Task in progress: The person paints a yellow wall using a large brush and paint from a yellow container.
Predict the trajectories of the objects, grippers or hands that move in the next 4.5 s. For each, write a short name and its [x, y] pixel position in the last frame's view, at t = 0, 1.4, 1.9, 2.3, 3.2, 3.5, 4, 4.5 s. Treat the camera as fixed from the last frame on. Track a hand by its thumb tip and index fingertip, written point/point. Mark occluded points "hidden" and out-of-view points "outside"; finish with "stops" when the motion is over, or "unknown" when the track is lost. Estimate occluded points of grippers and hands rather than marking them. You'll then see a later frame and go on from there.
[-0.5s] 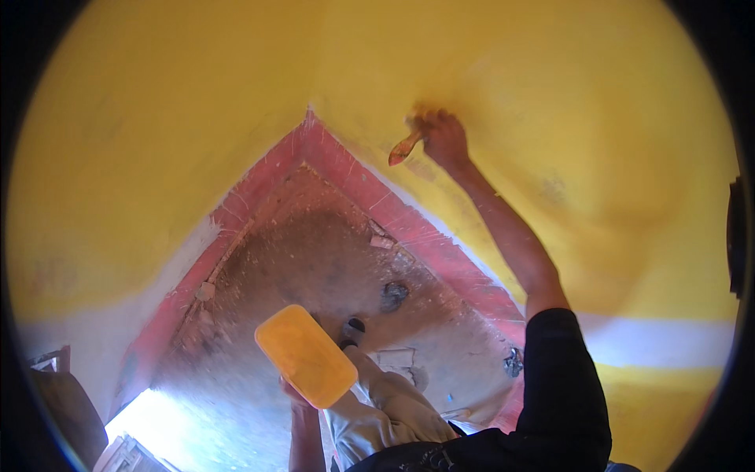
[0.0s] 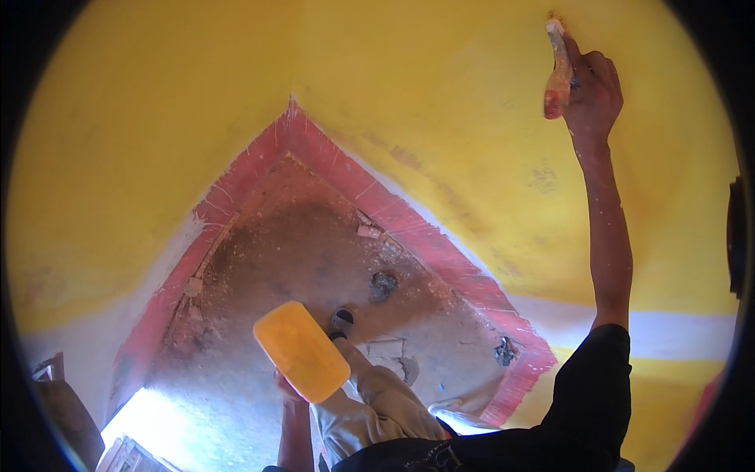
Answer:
large paintbrush with red-tipped handle: [560, 65] [574, 143] [557, 166] [477, 200] [570, 117] [631, 69] [663, 40] [463, 180]
rectangular container of yellow paint: [302, 352] [300, 350] [286, 352] [288, 350] [279, 355] [277, 350] [274, 355] [282, 360]
left hand: [278, 361]/[294, 347] [278, 362]/[291, 346] [268, 363]/[280, 347] [270, 360]/[283, 343] [260, 366]/[273, 343] [257, 361]/[272, 335] [255, 365]/[269, 336] [253, 379]/[271, 344]
right hand: [546, 75]/[546, 45] [562, 147]/[567, 122] [550, 165]/[554, 143] [486, 200]/[481, 180] [580, 132]/[576, 101] [637, 85]/[643, 57] [658, 59]/[665, 32] [467, 186]/[468, 165]

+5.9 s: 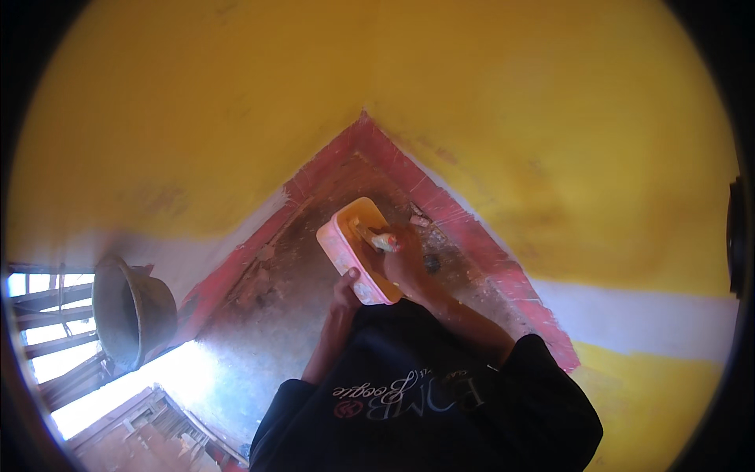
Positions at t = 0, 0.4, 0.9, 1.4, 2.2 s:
large paintbrush with red-tipped handle: [375, 238] [407, 247] [475, 238] [493, 151] [483, 171]
rectangular container of yellow paint: [360, 253] [373, 259] [409, 246] [392, 272] [380, 281]
left hand: [352, 271]/[366, 251] [354, 274]/[373, 257] [377, 256]/[404, 241] [367, 281]/[384, 265] [357, 292]/[372, 276]
right hand: [364, 246]/[376, 237] [388, 255]/[391, 246] [461, 239]/[468, 228] [501, 157]/[498, 141] [494, 168]/[489, 158]

